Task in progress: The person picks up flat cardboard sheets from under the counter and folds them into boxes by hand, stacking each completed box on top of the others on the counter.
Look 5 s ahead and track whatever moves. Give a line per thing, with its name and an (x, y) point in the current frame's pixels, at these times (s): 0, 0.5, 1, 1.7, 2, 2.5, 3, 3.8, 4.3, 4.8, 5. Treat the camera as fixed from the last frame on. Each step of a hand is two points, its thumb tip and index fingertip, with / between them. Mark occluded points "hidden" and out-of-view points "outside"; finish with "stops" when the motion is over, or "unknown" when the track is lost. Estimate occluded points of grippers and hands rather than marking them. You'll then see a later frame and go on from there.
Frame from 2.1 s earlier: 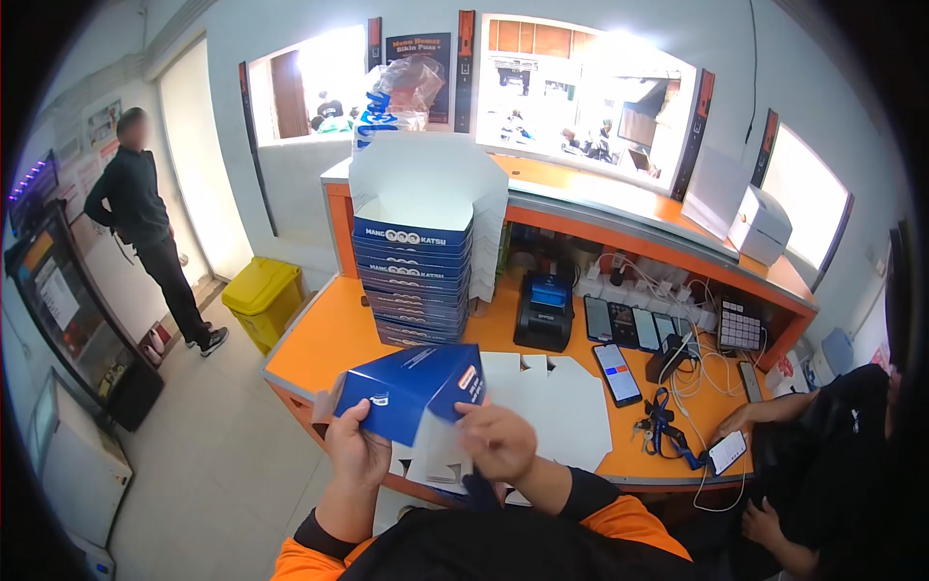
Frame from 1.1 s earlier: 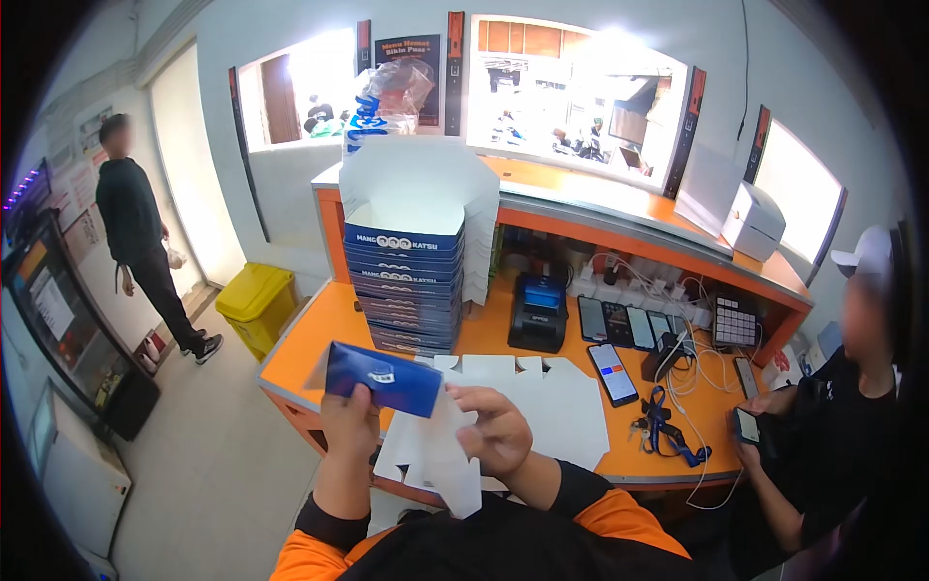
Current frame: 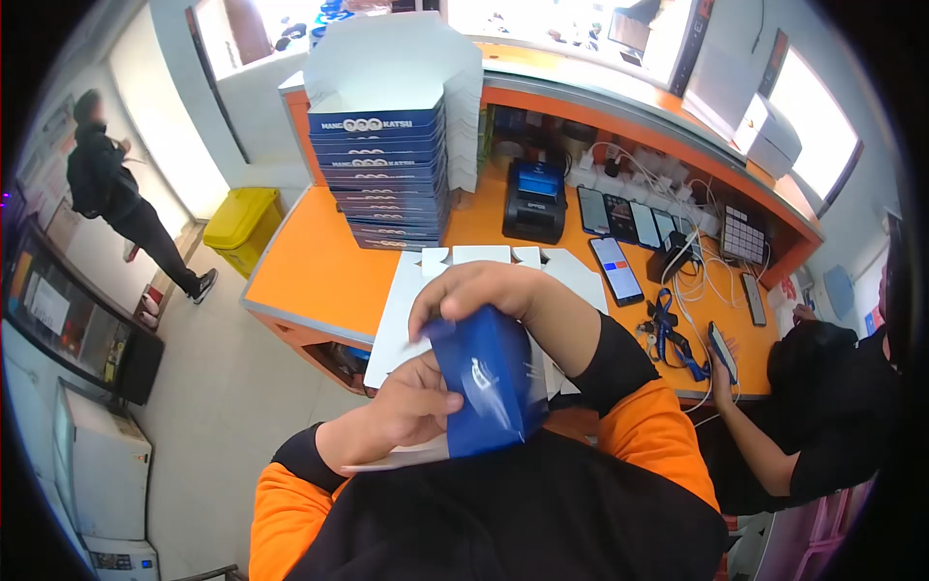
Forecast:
blue and white cardboard food box: (483, 385) (501, 397) (415, 249) (383, 59) (366, 35) (351, 72) (348, 77) (317, 81) (326, 78) (359, 71) (346, 75)
left hand: (460, 402)/(493, 355) (481, 417)/(514, 372) (352, 320)/(329, 283) (289, 42)/(309, 38) (331, 56)/(327, 55) (297, 84)/(308, 85) (293, 80)/(310, 79) (387, 71)/(387, 72) (393, 92)/(395, 89) (346, 24)/(326, 41) (300, 73)/(311, 78)
right hand: (451, 331)/(409, 324) (491, 371)/(456, 363) (399, 374)/(372, 359) (473, 48)/(474, 49) (421, 16)/(428, 35) (395, 87)/(406, 85) (382, 105)/(397, 109) (385, 143)/(384, 108) (395, 139)/(394, 99) (401, 95)/(403, 100) (403, 89)/(403, 91)

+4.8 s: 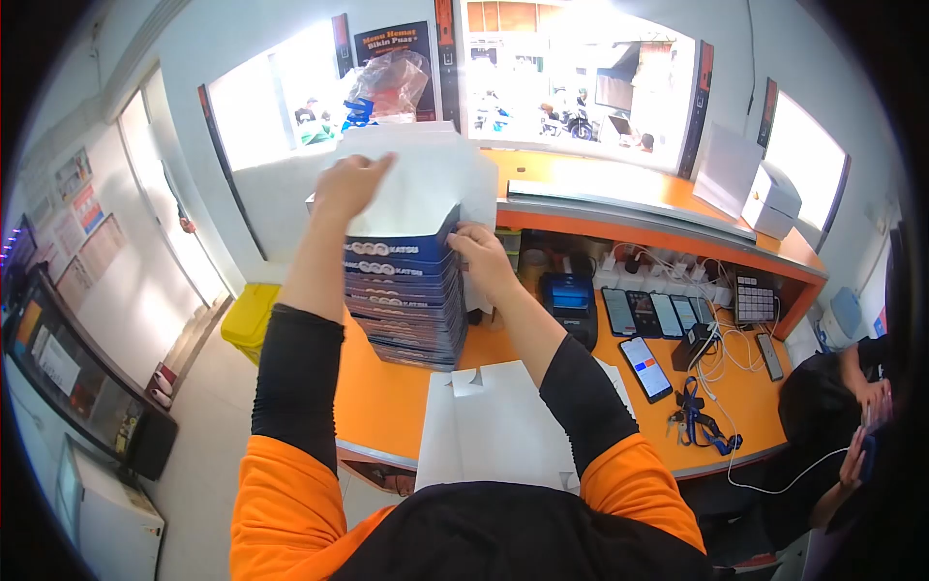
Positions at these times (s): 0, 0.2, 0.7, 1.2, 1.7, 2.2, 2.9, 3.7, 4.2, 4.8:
blue and white cardboard food box: (406, 211) (393, 213) (375, 232) (373, 239) (377, 246) (384, 242) (378, 233) stops
blue and white cardboard food box: (511, 428) (511, 428) (511, 428) (511, 428) (511, 428) (511, 428) (511, 428) (544, 433) (557, 424) (340, 544)
stack of nested blue boxes: (408, 312) (408, 312) (392, 331) stops
left hand: (392, 157)/(366, 170) (343, 208)/(351, 210) (317, 250)/(325, 250) (312, 264)/(313, 271) (317, 267)/(321, 267) (370, 297)/(321, 253) (384, 347)/(325, 326) (475, 449)/(451, 415) (529, 525)/(541, 478) (323, 554)/(316, 525)
right hand: (452, 239)/(451, 241) (453, 231)/(451, 232) (422, 200)/(412, 201) (432, 230)/(422, 236) (433, 234)/(424, 238) (425, 275)/(436, 243) (461, 358)/(487, 311) (631, 424)/(640, 400) (644, 394)/(643, 377) outside/(398, 500)

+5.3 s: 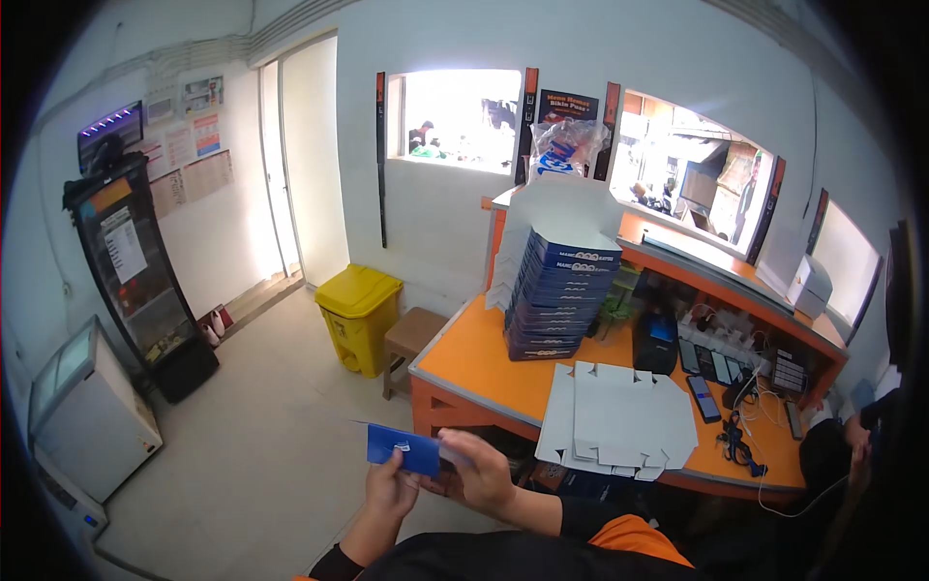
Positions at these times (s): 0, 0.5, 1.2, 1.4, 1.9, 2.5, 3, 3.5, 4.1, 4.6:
blue and white cardboard food box: (409, 450) (437, 437) (501, 511) (484, 518) (482, 504) (486, 475) (452, 437) (422, 436) (418, 399) (435, 410)
left hand: (392, 445)/(393, 427) (423, 434)/(440, 427) (472, 523)/(493, 519) (469, 522)/(471, 521) (463, 514)/(496, 511) (446, 470)/(460, 492) (395, 444)/(388, 425) (351, 445)/(354, 440) (388, 420)/(387, 389) (396, 392)/(381, 362)
right hand: (451, 464)/(438, 442) (469, 480)/(462, 463) (509, 476)/(505, 464) (492, 499)/(479, 486) (496, 488)/(488, 472) (519, 495)/(530, 448) (523, 438)/(520, 423) (494, 434)/(496, 408) (427, 477)/(444, 412) (494, 430)/(506, 429)

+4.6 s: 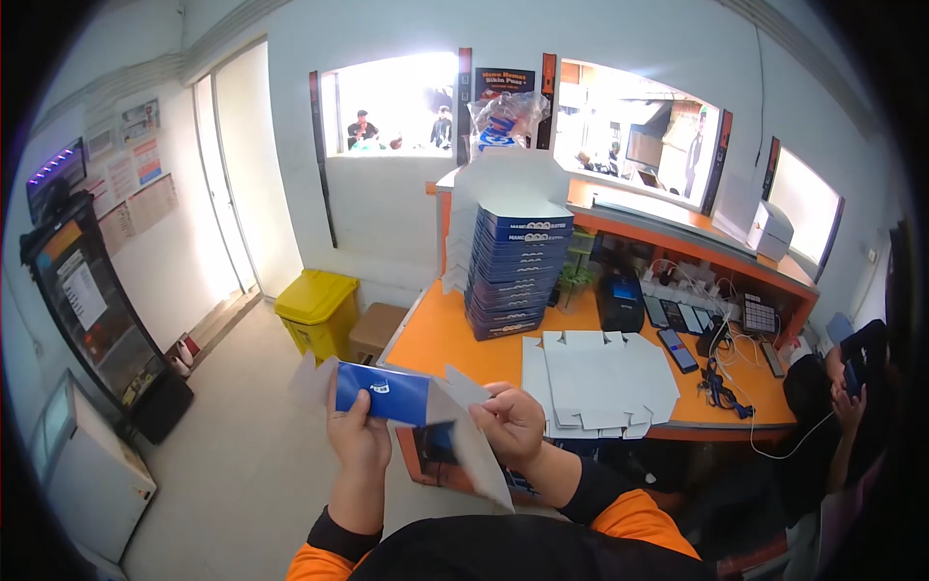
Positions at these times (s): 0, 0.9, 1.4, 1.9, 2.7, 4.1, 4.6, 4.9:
blue and white cardboard food box: (406, 404) (424, 395) (499, 493) (500, 483) (439, 375) (519, 183) stops
left hand: (365, 392)/(346, 363) (404, 385)/(424, 367) (477, 501)/(497, 486) (443, 481)/(476, 461) (384, 400)/(396, 386) (485, 183)/(479, 199) (464, 188)/(462, 192) (457, 188)/(455, 191)
right hand: (471, 414)/(483, 411) (445, 423)/(458, 425) (490, 470)/(467, 469) (477, 456)/(461, 449) (492, 378)/(511, 325) (564, 171)/(557, 193) (557, 205)/(561, 216) (554, 212)/(559, 219)

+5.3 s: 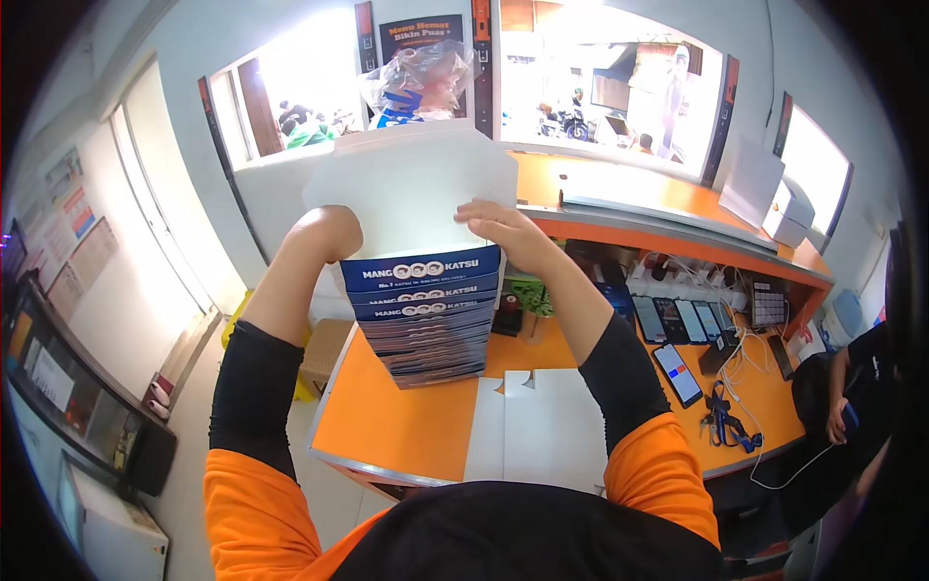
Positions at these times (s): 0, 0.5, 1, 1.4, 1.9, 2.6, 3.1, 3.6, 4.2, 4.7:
blue and white cardboard food box: (556, 428) (556, 428) (556, 428) (574, 435) (572, 434) (593, 414) (608, 354) (626, 461) (605, 415) (577, 356)
left hand: (334, 250)/(333, 254) (345, 253)/(341, 261) (296, 248)/(303, 231) (473, 441)/(463, 424) (522, 485)/(516, 434) (581, 397)/(595, 349) (617, 373)/(632, 362) (593, 484)/(630, 465) (487, 432)/(549, 458) (532, 391)/(537, 372)
right hand: (476, 220)/(462, 218) (482, 239)/(465, 236) (545, 257)/(532, 248) (631, 445)/(661, 436) (650, 448)/(672, 431) (584, 531)/(607, 428) (630, 452)/(632, 420) (650, 446)/(662, 403) (636, 471)/(662, 395) (631, 381)/(694, 340)

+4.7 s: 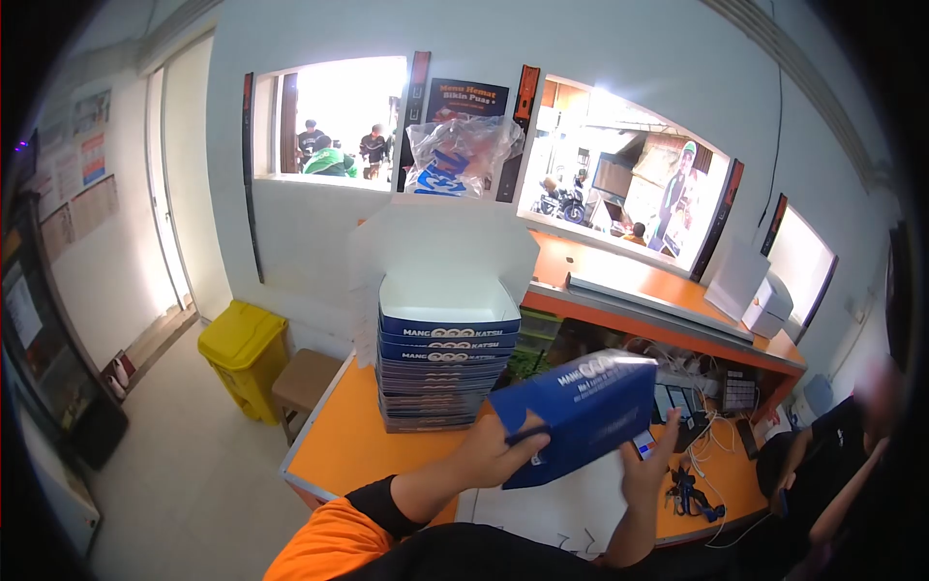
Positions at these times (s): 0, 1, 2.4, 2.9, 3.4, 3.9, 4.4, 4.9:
blue and white cardboard food box: (578, 417) (606, 420) (564, 511) (545, 439) (548, 472) (559, 485) (527, 483) (535, 322)
left hand: (544, 441)/(549, 425) (605, 413)/(619, 409) (504, 406)/(522, 399) (517, 449)/(505, 431) (504, 469)/(508, 439) (514, 457)/(510, 441) (493, 471)/(485, 416) (361, 351)/(360, 331)
right hand: (619, 442)/(674, 412) (604, 482)/(614, 483) (604, 491)/(599, 467) (493, 496)/(491, 482) (609, 483)/(614, 470) (615, 481)/(607, 469) (589, 490)/(587, 452) (619, 343)/(581, 342)

